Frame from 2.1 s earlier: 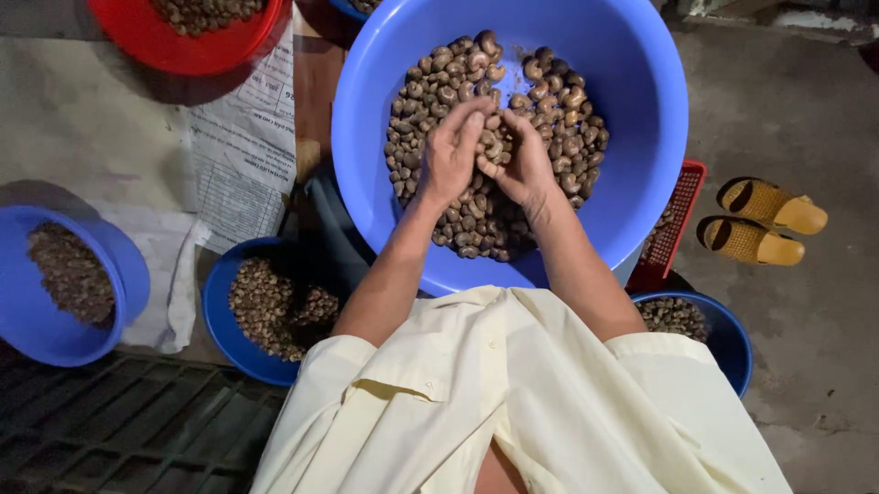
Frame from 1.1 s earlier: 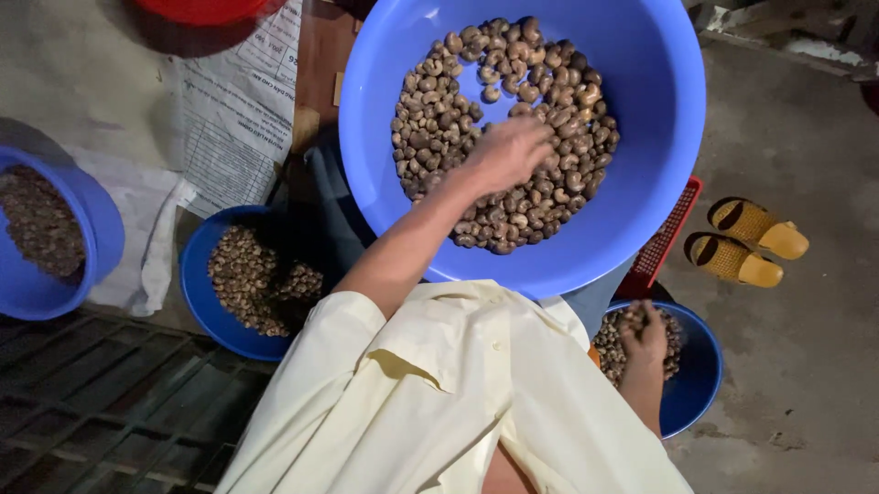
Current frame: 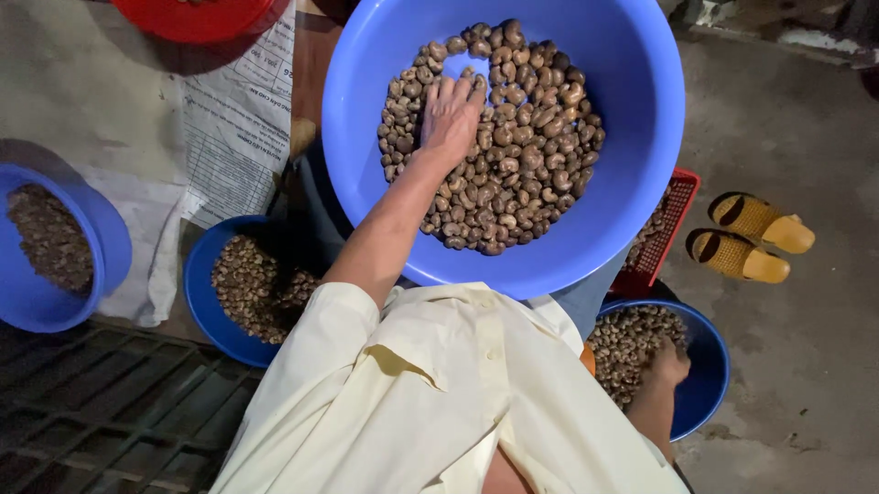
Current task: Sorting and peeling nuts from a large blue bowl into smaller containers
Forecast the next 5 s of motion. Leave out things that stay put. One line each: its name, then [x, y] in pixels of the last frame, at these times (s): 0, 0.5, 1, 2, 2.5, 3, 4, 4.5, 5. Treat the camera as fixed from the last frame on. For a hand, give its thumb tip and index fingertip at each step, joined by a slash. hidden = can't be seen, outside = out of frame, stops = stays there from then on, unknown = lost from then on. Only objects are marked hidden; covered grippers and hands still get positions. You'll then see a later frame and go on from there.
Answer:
handful of brown cashew nuts: hidden hidden hidden hidden [480, 84] [475, 74] [536, 132] [533, 139] [523, 140]
left hand: [462, 113]/[481, 82] [471, 137]/[468, 134] [472, 121]/[466, 105] [447, 73]/[446, 72] [445, 90]/[457, 82] [447, 79]/[459, 83] [459, 106]/[462, 95] [445, 88]/[445, 77] [469, 83]/[463, 57]
right hand: [666, 332]/[670, 339] [650, 175]/[654, 158] [485, 123]/[493, 109] [471, 113]/[487, 108] [486, 51]/[476, 61] [455, 57]/[469, 45] [548, 89]/[532, 108] [538, 105]/[535, 107] [523, 108]/[523, 113]

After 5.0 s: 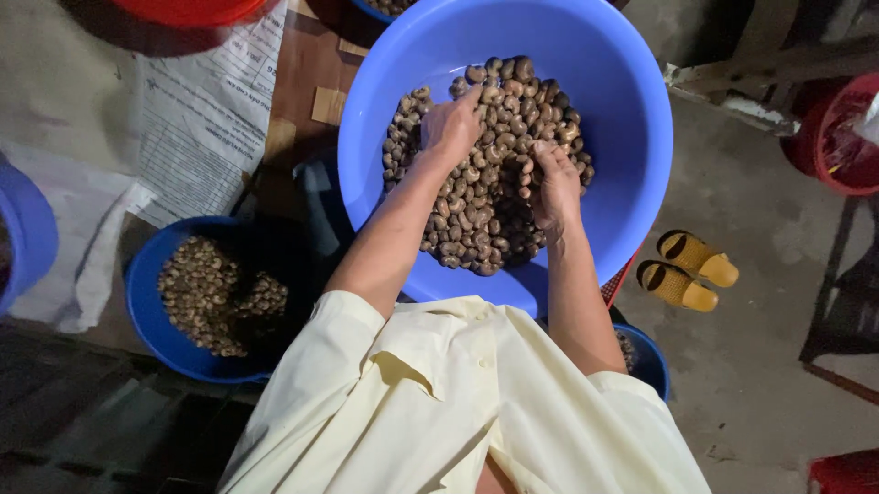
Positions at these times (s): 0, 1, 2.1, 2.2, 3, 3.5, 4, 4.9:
handful of brown cashew nuts: [533, 173] [509, 134] [536, 172] [536, 172] [515, 173] [515, 173] [509, 170] [534, 188]
left hand: [480, 112]/[476, 87] [470, 112]/[465, 111] [467, 139]/[469, 130] [477, 146]/[476, 130] [473, 111]/[470, 113] [452, 110]/[464, 92] [500, 138]/[505, 123] [481, 141]/[479, 122]
right hand: [536, 144]/[535, 149] [501, 112]/[507, 114] [563, 126]/[535, 154] [561, 130]/[535, 152] [514, 144]/[511, 148] [511, 144]/[517, 158] [524, 136]/[502, 146] [547, 155]/[531, 156]

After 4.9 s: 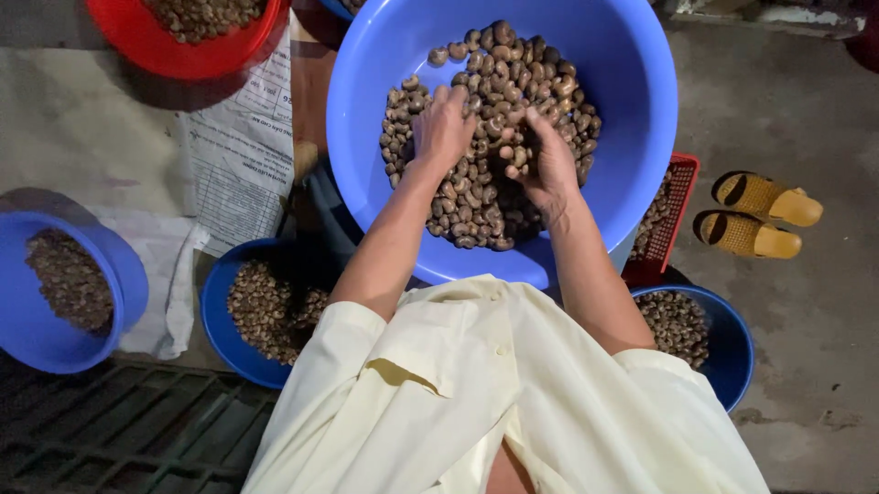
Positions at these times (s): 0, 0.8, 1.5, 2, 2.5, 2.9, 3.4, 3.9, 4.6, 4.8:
handful of brown cashew nuts: [523, 148] [684, 187] [666, 324] [676, 341] hidden hidden hidden hidden hidden hidden
small bunch of brown cashew nuts: hidden hidden hidden hidden [447, 101] [453, 105] [461, 109] [468, 114] hidden hidden
left hand: [471, 116]/[465, 97] [473, 178]/[448, 129] [529, 183]/[523, 163] [447, 143]/[452, 96] [458, 102]/[453, 95] [450, 102]/[452, 107] [473, 133]/[474, 106] [479, 119]/[475, 107] [455, 111]/[453, 100] [446, 123]/[452, 118]
right hand: [528, 111]/[515, 116] [719, 166]/[695, 169] [689, 310]/[679, 323] [667, 327]/[689, 327] [638, 164]/[632, 147] [486, 139]/[492, 134] [477, 139]/[487, 130] [506, 115]/[508, 119] [497, 119]/[498, 98] [491, 124]/[489, 110]

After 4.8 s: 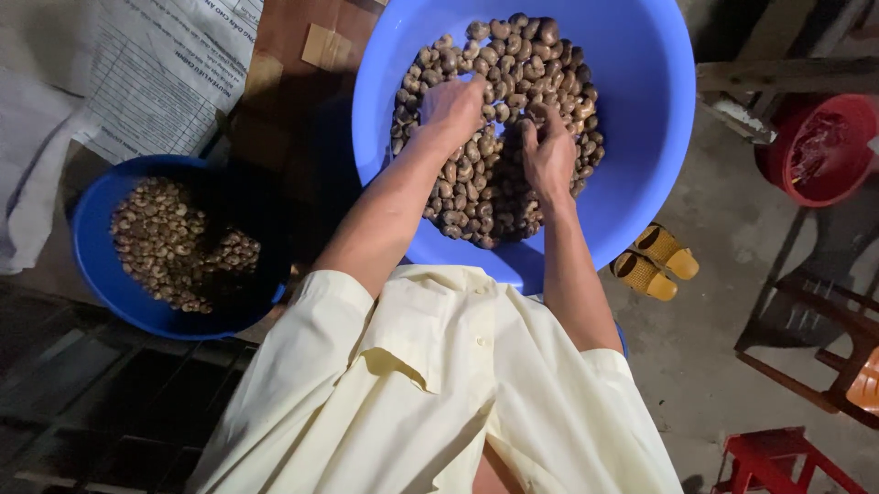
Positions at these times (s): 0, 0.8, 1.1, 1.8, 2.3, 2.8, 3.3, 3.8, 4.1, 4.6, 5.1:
large blue plastic bowl: [523, 117] [523, 117] [523, 117] [523, 117] [523, 117] [523, 117] [523, 117] [523, 117] [523, 117] [499, 118] [507, 91]
handful of brown cashew nuts: [538, 134] hidden hidden [532, 145] [540, 152] [546, 157] [535, 164] [537, 170] [550, 172] [678, 283] [573, 335]
small bunch of brown cashew nuts: hidden hidden hidden [498, 87] [486, 101] hidden hidden hidden hidden hidden hidden
left hand: [469, 103]/[477, 100] [478, 124]/[485, 137] [489, 127]/[485, 133] [518, 58]/[522, 73] [500, 105]/[503, 109] [486, 117]/[501, 116] [506, 131]/[504, 127] [586, 148]/[577, 143] [551, 158]/[552, 145] [401, 160]/[364, 111] [401, 82]/[389, 17]
right hand: [528, 124]/[529, 110] [526, 147]/[523, 125] [525, 138]/[523, 126] [532, 129]/[531, 121] [507, 147]/[499, 136] [535, 144]/[531, 148] [533, 142]/[527, 149] [549, 129]/[518, 133] [579, 139]/[551, 144] [710, 271]/[690, 267] [591, 322]/[588, 323]

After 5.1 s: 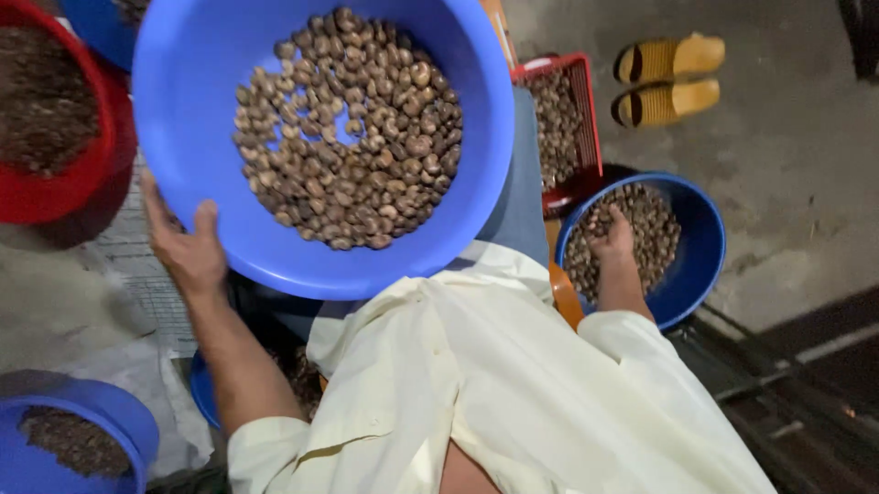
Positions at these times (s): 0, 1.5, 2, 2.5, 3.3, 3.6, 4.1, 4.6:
large blue plastic bowl: [324, 110] [330, 122] [348, 122] stops
left hand: [206, 203]/[148, 178] [181, 160]/[130, 117] [353, 139]/[320, 101] [379, 168]/[377, 156] [354, 155]/[358, 151] [332, 143]/[338, 104] [360, 150]/[355, 128] [316, 110]/[312, 73]
right hand: [611, 202]/[607, 207] [376, 122]/[365, 97] [384, 158]/[375, 134] [385, 162]/[373, 123] [361, 152]/[344, 110] [362, 154]/[350, 120] [345, 106]/[330, 87] [346, 92]/[342, 79]

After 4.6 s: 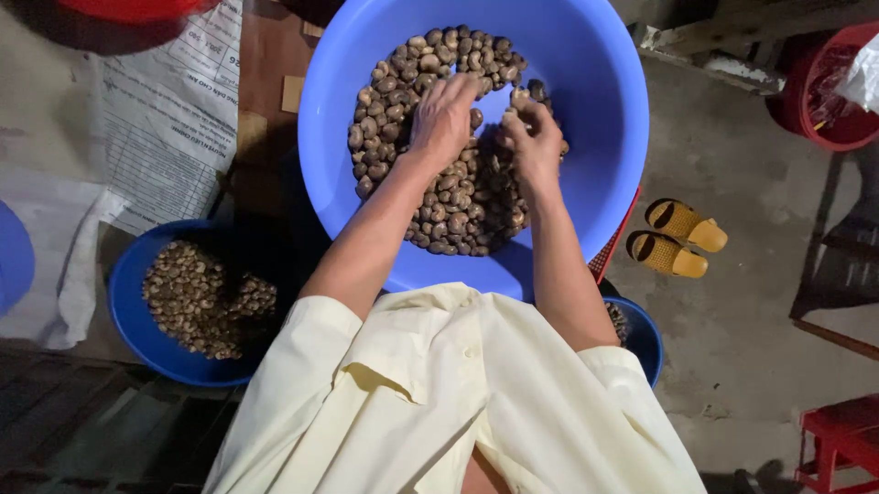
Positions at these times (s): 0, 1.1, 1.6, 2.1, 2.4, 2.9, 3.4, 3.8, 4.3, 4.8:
handful of brown cashew nuts: [519, 126] [516, 172] [519, 224] [508, 223] hidden hidden hidden hidden hidden hidden
left hand: [461, 107]/[482, 78] [509, 148]/[498, 136] [518, 186]/[506, 189] [501, 170]/[498, 185] [453, 114]/[455, 114] [417, 65]/[417, 67] [433, 95]/[438, 92] [465, 101]/[459, 105] [480, 78]/[477, 72] [478, 82]/[475, 72]
right hand: [507, 115]/[510, 102] [533, 146]/[514, 140] [550, 220]/[520, 191] [549, 238]/[542, 202] [502, 197]/[501, 178] [420, 80]/[427, 34] [480, 123]/[474, 99] [490, 98]/[504, 94] [547, 69]/[537, 71] [519, 95]/[532, 89]

